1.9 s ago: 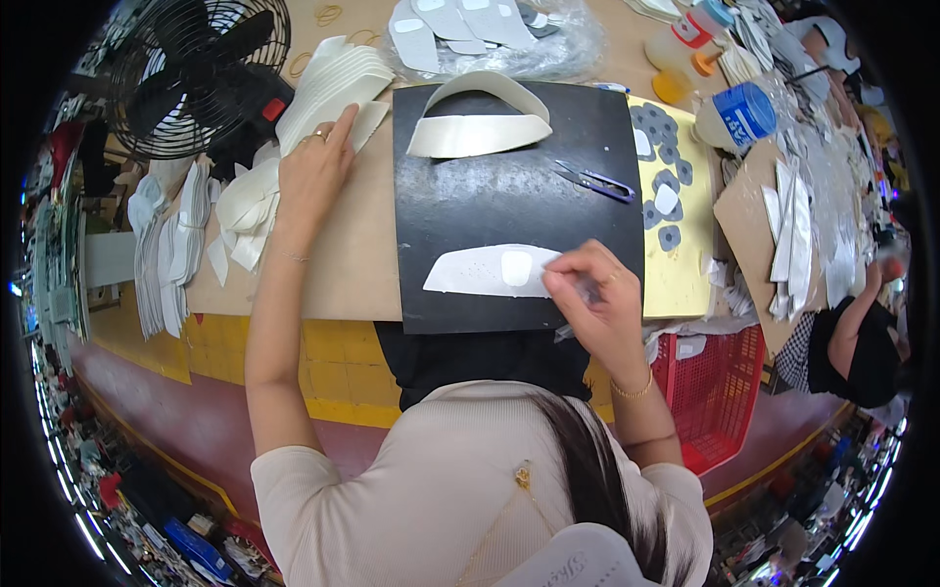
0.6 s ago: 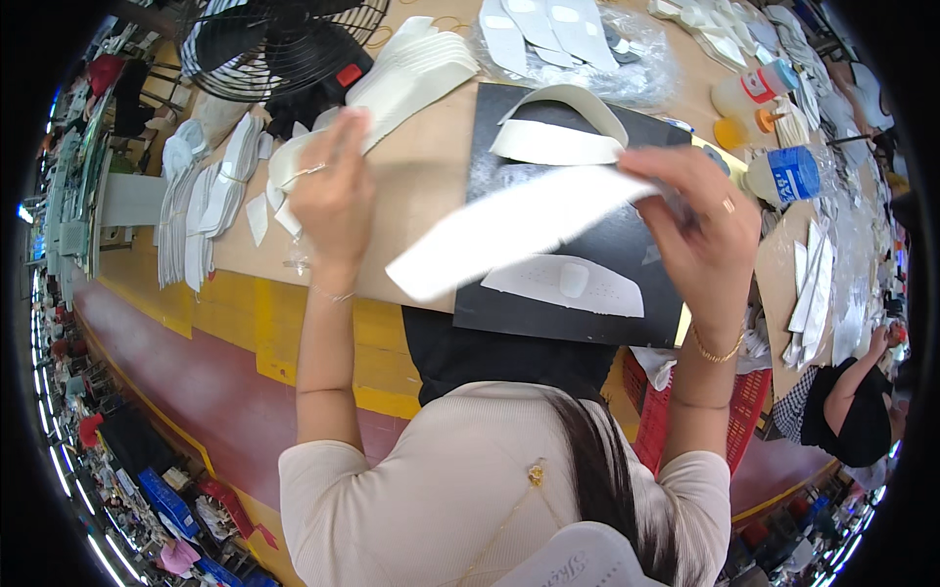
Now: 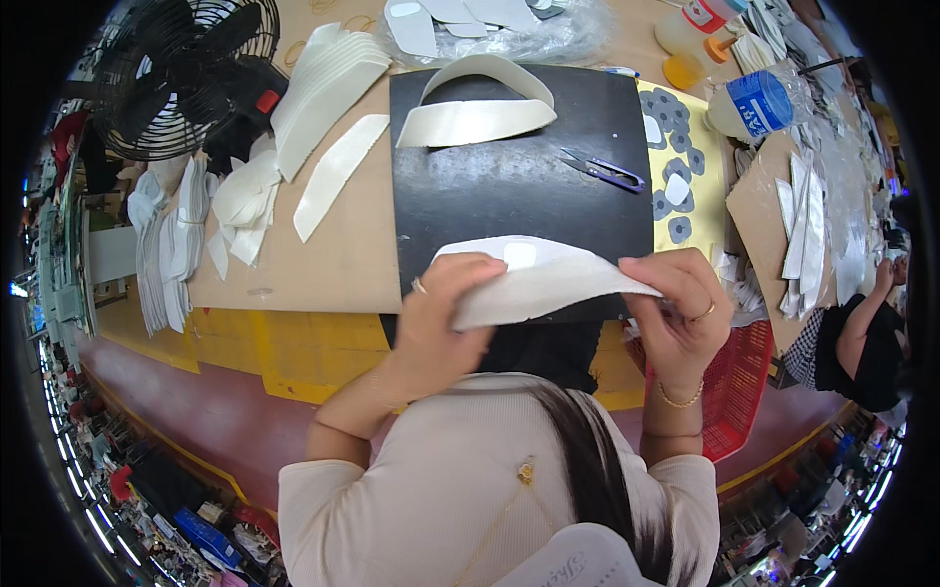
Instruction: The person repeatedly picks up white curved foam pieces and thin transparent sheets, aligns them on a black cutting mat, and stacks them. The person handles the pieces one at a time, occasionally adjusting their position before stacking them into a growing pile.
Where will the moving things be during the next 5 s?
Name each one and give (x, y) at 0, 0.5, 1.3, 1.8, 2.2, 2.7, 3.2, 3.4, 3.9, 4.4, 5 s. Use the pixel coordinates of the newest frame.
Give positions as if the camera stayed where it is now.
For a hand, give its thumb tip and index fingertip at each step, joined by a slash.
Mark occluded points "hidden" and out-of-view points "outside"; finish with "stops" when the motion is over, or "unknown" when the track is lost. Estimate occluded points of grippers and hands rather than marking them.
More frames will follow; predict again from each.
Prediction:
cream curved foam strip: (546, 285) (516, 274) (517, 266) (517, 267) (511, 263) (519, 263) (536, 263) (535, 263) (536, 262) (518, 261) (511, 268)
left hand: (509, 319)/(494, 261) (445, 272)/(446, 285) (454, 260)/(441, 284) (455, 265)/(431, 284) (471, 292)/(460, 255) (489, 306)/(489, 247) (509, 291)/(495, 233) (508, 290)/(490, 237) (509, 291)/(495, 241) (548, 307)/(540, 271) (483, 252)/(483, 242)
right hand: (616, 284)/(625, 261) (591, 286)/(595, 287) (590, 273)/(599, 281) (587, 273)/(602, 272) (552, 289)/(529, 242) (562, 299)/(553, 249) (582, 286)/(601, 253) (576, 288)/(597, 254) (581, 286)/(599, 255) (565, 299)/(567, 288) (572, 284)/(580, 279)

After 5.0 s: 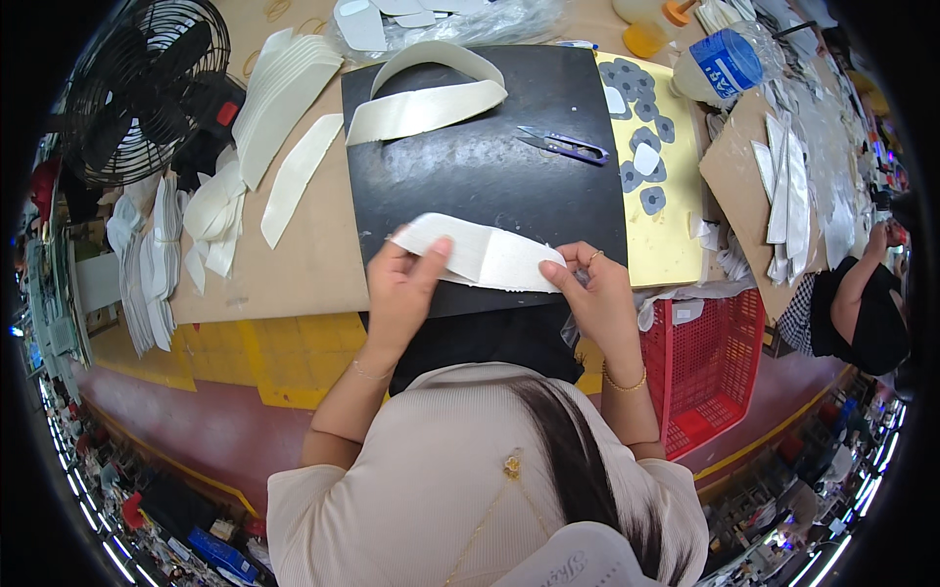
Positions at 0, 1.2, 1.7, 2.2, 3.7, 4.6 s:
cream curved foam strip: (477, 254) (377, 199) (439, 214) (494, 239) (471, 233) (475, 243)
cream curved foam strip: (464, 279) (561, 222) (795, 187) stops
left hand: (445, 240)/(445, 230) (320, 218)/(332, 190) (393, 220)/(392, 196) (468, 241)/(465, 205) (458, 256)/(485, 224) (462, 247)/(479, 229)
right hand: (543, 266)/(552, 260) (648, 253)/(647, 249) (824, 252)/(819, 248) (602, 255)/(614, 227) (493, 254)/(498, 245) (477, 258)/(497, 245)

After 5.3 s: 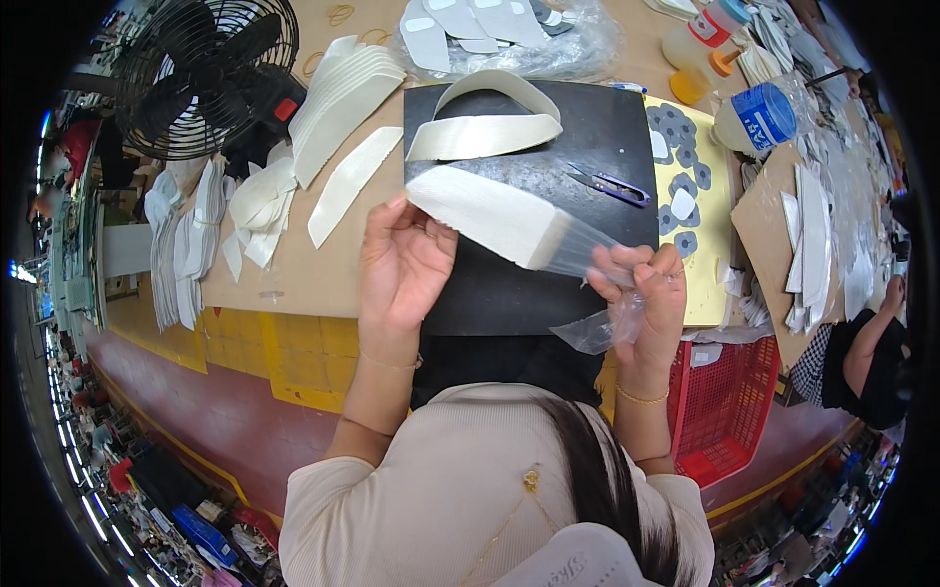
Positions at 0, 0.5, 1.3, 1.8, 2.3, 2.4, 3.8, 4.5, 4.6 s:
cream curved foam strip: (492, 213) (450, 191) (536, 256) (536, 257) (534, 258) (540, 254) (538, 287) stops
transparent backing film: (599, 271) (636, 263) (619, 298) (614, 312) (609, 326) (607, 335) (638, 313) (627, 315) (627, 314)
white perforated piece with patch: hidden hidden (423, 29) (436, 6) outside outside (535, 310) stops
left hand: (388, 200)/(407, 185) (309, 196)/(327, 174) (574, 351)/(586, 321) (462, 40)/(455, 33) outside outside (477, 282)/(462, 298) (474, 277)/(455, 288) (474, 277)/(456, 288)
right hand: (641, 264)/(649, 279) (698, 262)/(704, 278) (592, 292)/(586, 270) (590, 294)/(590, 276) (593, 291)/(591, 279) (598, 290)/(594, 280) (609, 295)/(614, 294) stops

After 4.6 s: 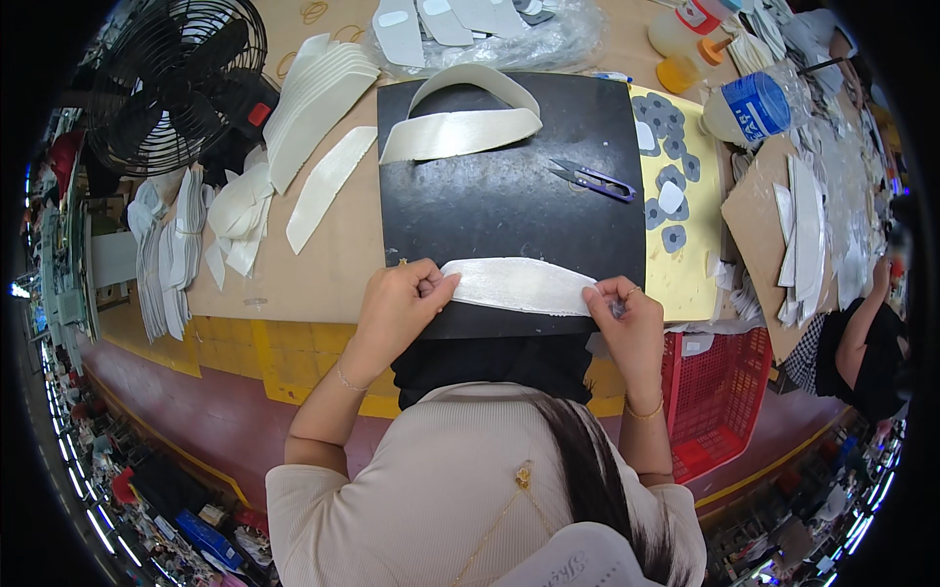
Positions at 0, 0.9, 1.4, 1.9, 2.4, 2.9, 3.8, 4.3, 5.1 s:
cream curved foam strip: (519, 285) (527, 283) (523, 283) (773, 220) (807, 255) stops
transparent backing film: (614, 311) (541, 333) hidden hidden hidden (577, 202) (655, 292) (639, 320) (607, 368)
white perforated piece with patch: (519, 310) (527, 283) (523, 283) (773, 221) hidden hidden hidden hidden hidden
cream curved foam strip: (476, 73) (476, 73) (476, 73) (476, 73) (476, 73) (476, 75) (661, 169) (691, 241) (528, 312)
white perforated piece with patch: (488, 13) (488, 13) (488, 13) (488, 13) outside outside outside (510, 309) (517, 262)
left hand: (454, 278)/(437, 290) (502, 327)/(515, 270) (519, 343)/(538, 290) (390, 93)/(382, 67) (478, 36)/(485, 20) (477, 10)/(470, 10) outside (443, 301)/(456, 275) (475, 338)/(471, 299)
right hand: (588, 292)/(598, 294) (566, 280)/(554, 241) (593, 300)/(611, 301) (796, 309)/(789, 309) (753, 275)/(763, 263) (530, 102)/(539, 93) (711, 197)/(685, 202) (725, 305)/(719, 281) (601, 337)/(587, 325)

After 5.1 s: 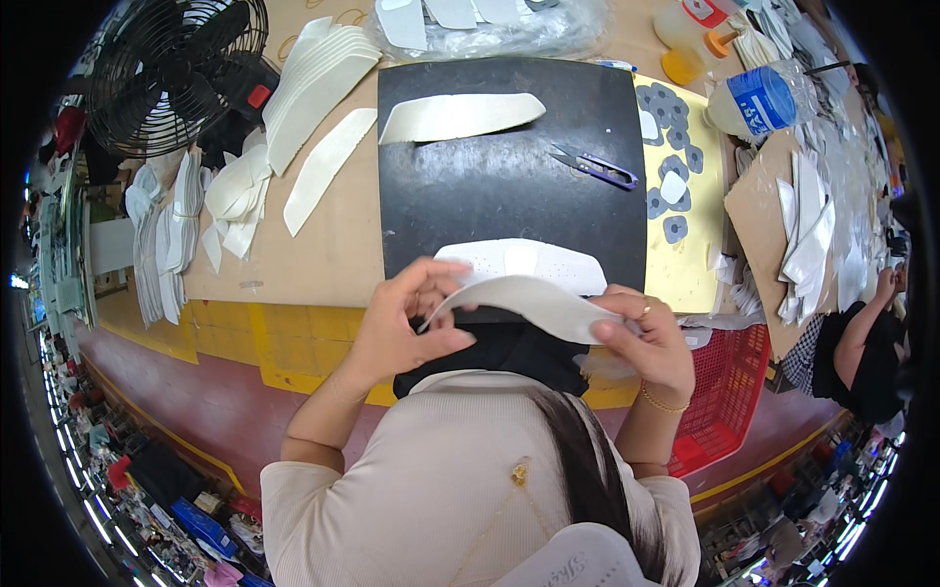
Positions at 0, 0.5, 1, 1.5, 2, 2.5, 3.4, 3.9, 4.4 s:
transparent backing film: (605, 357) (612, 323) (611, 321) (567, 324) (511, 329) hidden hidden hidden hidden
cream curved foam strip: (526, 295) (515, 268) (515, 269) (515, 269) (551, 272) (532, 270) (800, 221) stops
white perforated piece with patch: (520, 260) (520, 260) (520, 260) (520, 260) (545, 273) (531, 270) (800, 221) hidden hidden
left hand: (471, 323)/(468, 283) (450, 272)/(438, 288) (449, 270)/(429, 287) (444, 272)/(420, 284) (493, 321)/(497, 252) (506, 330)/(517, 267) (397, 39)/(385, 31) (338, 79)/(339, 90) (467, 33)/(462, 22)
right hand: (599, 325)/(586, 312) (589, 276)/(594, 281) (589, 274)/(600, 279) (593, 276)/(614, 280) (543, 262)/(538, 212) (626, 279)/(631, 270) (804, 264)/(810, 278) (540, 251)/(537, 228) (527, 108)/(564, 125)

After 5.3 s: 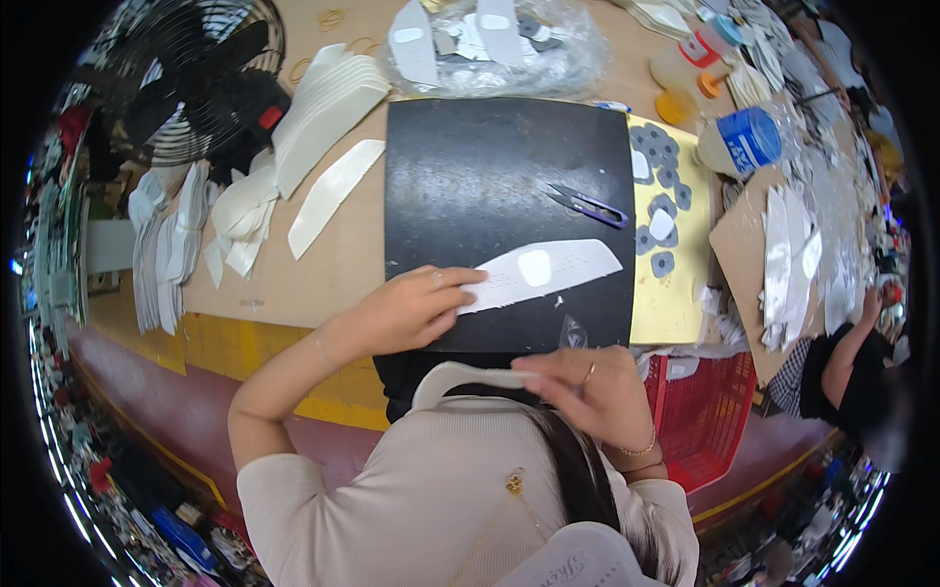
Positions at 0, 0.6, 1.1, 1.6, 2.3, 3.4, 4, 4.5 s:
transparent backing film: (573, 338) (575, 356) (591, 333) (609, 303) (568, 289) hidden (610, 372) (595, 340)
cream curved foam strip: (467, 376) (512, 298) (512, 330) (521, 367) (468, 347) (330, 342) (520, 308) (509, 280)
white perforated piece with patch: (538, 269) (512, 267) stops
left hand: (449, 306)/(474, 295) (438, 310)/(442, 300) (415, 322)/(428, 323) (485, 371)/(484, 311) (470, 352)/(463, 296) (291, 337)/(303, 315) (454, 323)/(464, 301) (445, 288)/(438, 306)
right hand: (527, 380)/(521, 360) (589, 303)/(600, 306) (611, 327)/(620, 337) (577, 342)/(588, 350) (500, 335)/(500, 303) (270, 236)/(275, 210) (578, 317)/(585, 308) (582, 270)/(592, 274)

